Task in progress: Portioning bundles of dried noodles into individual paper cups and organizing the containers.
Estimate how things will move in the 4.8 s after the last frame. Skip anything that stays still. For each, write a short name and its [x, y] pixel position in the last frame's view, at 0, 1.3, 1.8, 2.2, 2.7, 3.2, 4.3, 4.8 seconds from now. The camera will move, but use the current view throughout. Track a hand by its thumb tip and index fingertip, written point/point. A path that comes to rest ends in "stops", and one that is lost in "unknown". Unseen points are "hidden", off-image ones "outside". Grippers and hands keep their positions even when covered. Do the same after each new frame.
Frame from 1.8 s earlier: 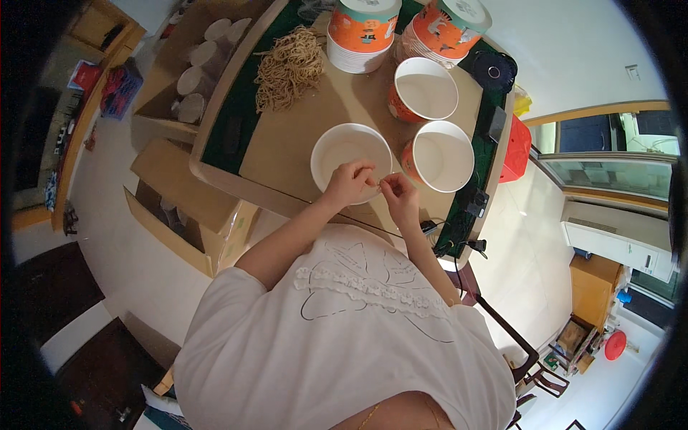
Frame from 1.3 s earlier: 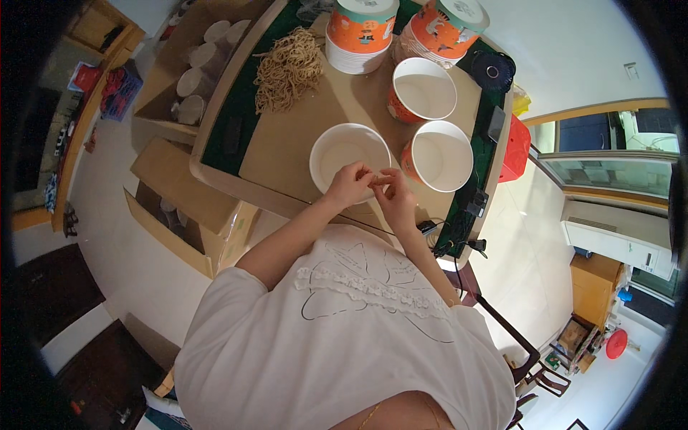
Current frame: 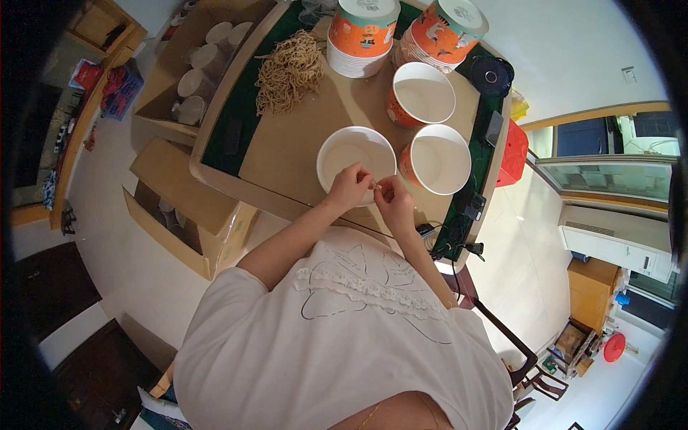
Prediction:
orange paper bucket with white interior: [356, 162] [349, 173] [352, 172] [350, 180] [337, 183] [371, 172] [366, 153] [366, 153]
piece of tan twine: [374, 185] [377, 177] [387, 187] [392, 179] [365, 157] [339, 138] [336, 160] [334, 159]
left hand: [369, 177]/[367, 178] [374, 173]/[370, 170] [380, 189]/[376, 186] [387, 186]/[386, 188] [417, 198]/[415, 203] [328, 149]/[342, 160] [359, 157]/[368, 167] [366, 194]/[362, 192]
right hand: [378, 187]/[382, 188] [379, 184]/[381, 182] [388, 193]/[390, 189] [392, 199]/[396, 188] [364, 190]/[368, 159] [375, 139]/[364, 129] [388, 205]/[390, 205] [418, 227]/[414, 235]

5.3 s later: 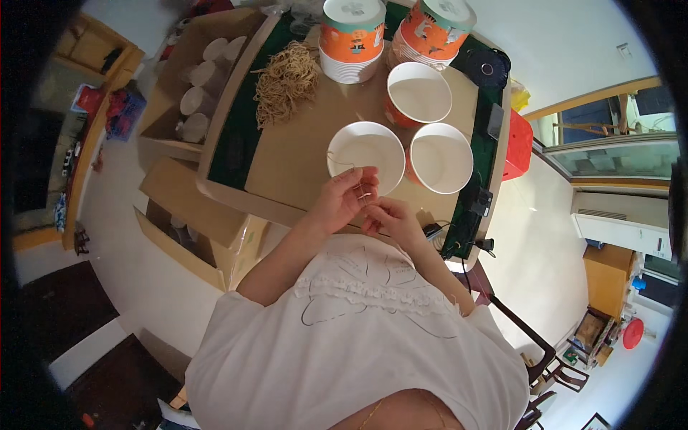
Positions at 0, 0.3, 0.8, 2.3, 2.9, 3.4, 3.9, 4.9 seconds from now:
orange paper bucket with white interior: [367, 158] [367, 158] [361, 183] [350, 157] [349, 158] [351, 164] [352, 163] [353, 171]
piece of tan twine: [349, 167] [352, 176] [426, 182] [378, 179] [377, 175] [377, 169] [378, 172] [393, 185]
left hand: [359, 173]/[375, 177] [369, 194]/[374, 192] [356, 197]/[354, 195] [376, 184]/[375, 173] [373, 187]/[375, 173] [366, 180]/[368, 165] [368, 186]/[373, 165] [379, 187]/[377, 187]
right hand: [370, 210]/[364, 211] [406, 194]/[399, 191] [430, 180]/[435, 175] [389, 183]/[389, 181] [385, 182]/[386, 177] [386, 174]/[388, 172] [386, 178]/[389, 176] [391, 192]/[393, 186]

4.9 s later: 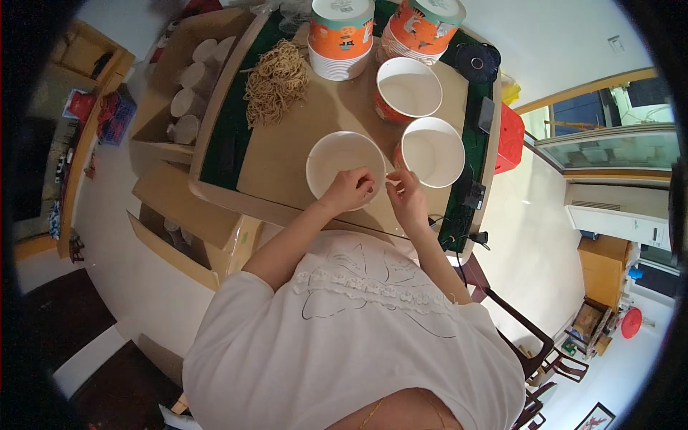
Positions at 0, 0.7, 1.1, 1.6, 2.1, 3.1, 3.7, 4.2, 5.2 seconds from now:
orange paper bucket with white interior: [345, 168] [348, 170] [358, 170] [357, 168] [339, 152] [341, 154] [338, 161] [334, 167] [349, 157]
piece of tan twine: [386, 181] [386, 199] [383, 205] [379, 203] [372, 170] [366, 170] [373, 181] [365, 162] [375, 184]
left hand: [371, 183]/[369, 182] [381, 198]/[375, 189] [377, 202]/[375, 190] [376, 202]/[374, 191] [354, 178]/[352, 170] [358, 177]/[361, 165] [359, 171]/[358, 171] [356, 165]/[357, 162] [373, 191]/[367, 178]
right hand: [384, 187]/[386, 182] [396, 194]/[396, 193] [392, 201]/[392, 196] [383, 204]/[392, 201] [378, 174]/[376, 174] [368, 171]/[371, 167] [374, 187]/[377, 185] [370, 171]/[371, 167] [380, 179]/[381, 176]

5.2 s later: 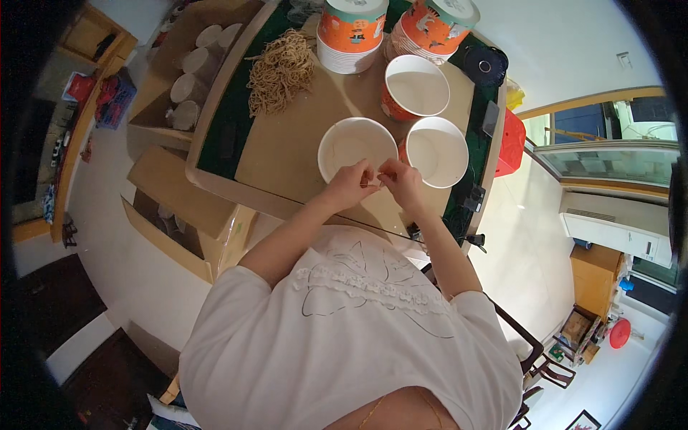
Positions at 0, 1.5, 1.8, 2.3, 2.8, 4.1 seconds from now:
left hand: [374, 188]/[369, 175] [378, 172]/[375, 172] [375, 168]/[374, 172] [372, 163]/[369, 166] [373, 169]/[371, 171] [373, 177]/[373, 173]

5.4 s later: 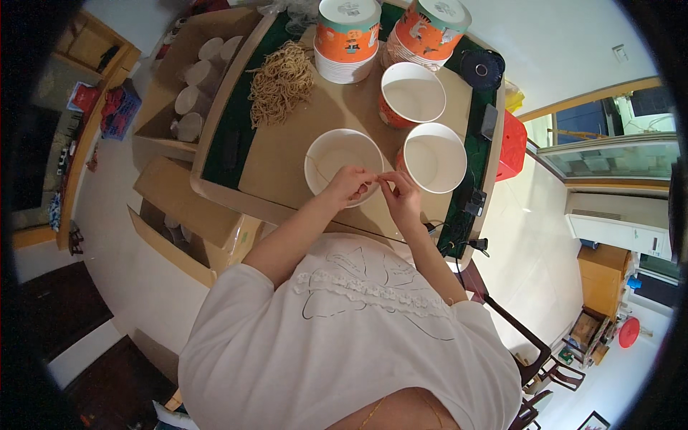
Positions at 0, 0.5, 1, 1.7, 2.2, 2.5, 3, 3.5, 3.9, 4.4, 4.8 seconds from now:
right hand: [383, 181]/[384, 179] [383, 176]/[384, 176] [380, 177]/[382, 174] [379, 175]/[380, 174] [378, 171]/[378, 169] [379, 178]/[381, 175] [378, 182]/[378, 176] [378, 178]/[378, 178] [377, 178]/[379, 178] [375, 181]/[380, 165] [375, 183]/[378, 174]

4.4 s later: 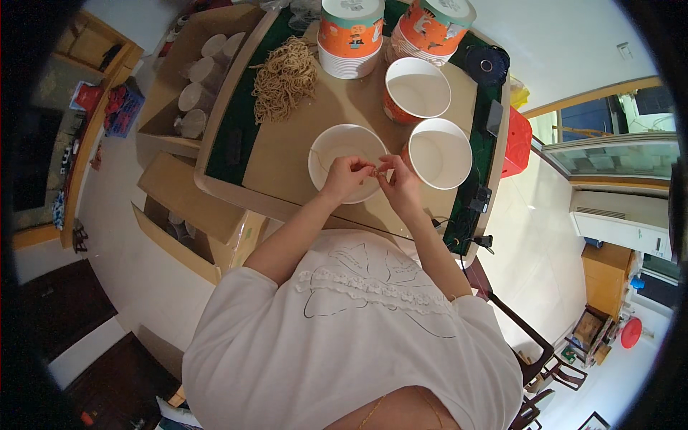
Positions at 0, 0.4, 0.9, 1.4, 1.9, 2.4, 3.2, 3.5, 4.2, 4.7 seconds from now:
right hand: [379, 177]/[385, 160] [380, 179]/[383, 170] [381, 179]/[383, 176] stops

